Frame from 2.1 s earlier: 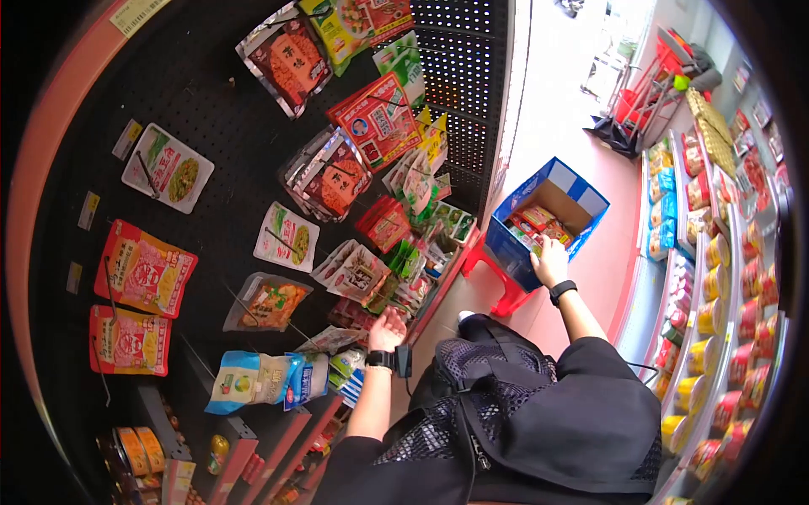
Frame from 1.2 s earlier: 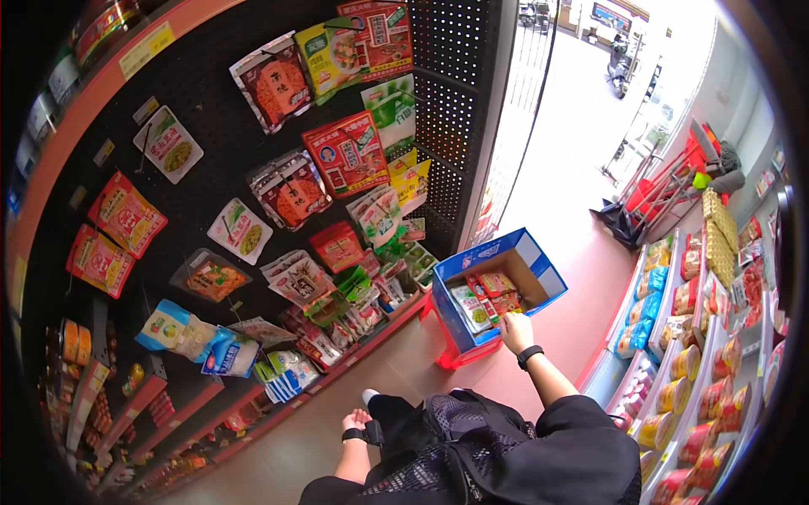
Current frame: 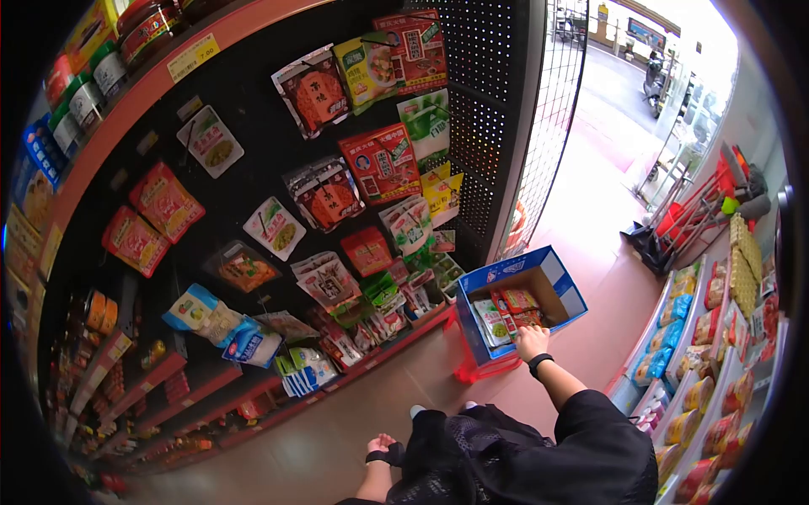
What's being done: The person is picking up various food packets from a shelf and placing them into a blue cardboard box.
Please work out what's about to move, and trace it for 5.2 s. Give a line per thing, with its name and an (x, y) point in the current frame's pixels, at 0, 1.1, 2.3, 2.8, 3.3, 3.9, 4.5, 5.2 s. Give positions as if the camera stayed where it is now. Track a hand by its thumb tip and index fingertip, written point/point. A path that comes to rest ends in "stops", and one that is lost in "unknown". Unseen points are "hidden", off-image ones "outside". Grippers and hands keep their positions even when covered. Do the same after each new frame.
stack of white and green food packets: (492, 322) (492, 322) (486, 315) (487, 317) (497, 308) (512, 290) (442, 346) (375, 406)
left hand: (377, 434)/(379, 430) (485, 322)/(474, 319) (503, 332)/(472, 312) (503, 333)/(472, 311) (507, 308)/(493, 283) (513, 276)/(495, 279) (417, 336)/(440, 327) (340, 395)/(364, 395)
right hand: (520, 332)/(521, 334) (530, 326)/(524, 331) (484, 329)/(493, 304) (490, 324)/(496, 298) (506, 303)/(500, 285) (539, 295)/(527, 273) (466, 361)/(449, 339) (366, 436)/(357, 408)

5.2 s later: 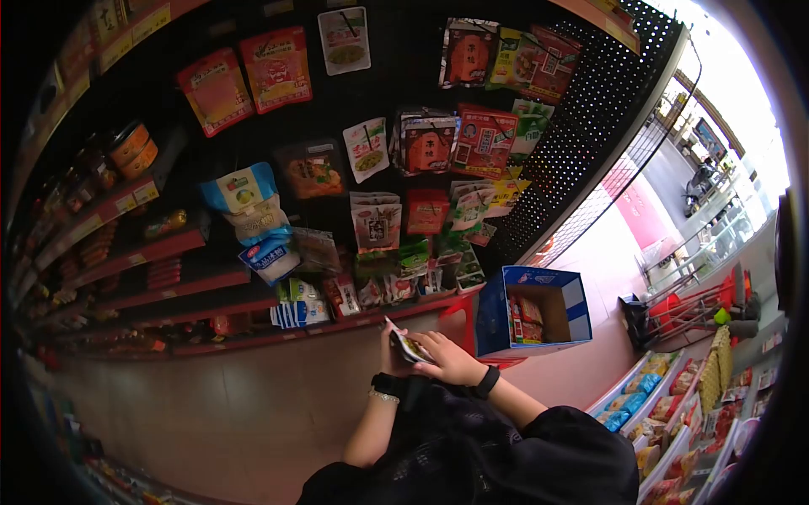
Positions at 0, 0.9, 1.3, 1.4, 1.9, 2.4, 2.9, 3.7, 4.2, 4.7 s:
stack of white and green food packets: (410, 343) (411, 228) (404, 218) (403, 217) (413, 227) (434, 256) (504, 310) (500, 298) (436, 229) (460, 190)
left hand: (385, 319)/(405, 328) (389, 199)/(408, 207) (390, 183)/(421, 191) (392, 184)/(423, 191) (397, 210)/(412, 215) (421, 246)/(430, 245) (505, 315)/(503, 307) (503, 303)/(498, 295) (438, 231)/(436, 225) (459, 192)/(456, 187)
right hand: (416, 363)/(413, 332) (437, 222)/(430, 220) (427, 219)/(418, 227) (425, 217)/(415, 226) (427, 218)/(422, 220) (447, 252)/(447, 252) (515, 314)/(515, 306) (543, 301)/(537, 298) (522, 228)/(519, 222) (530, 148)/(519, 148)

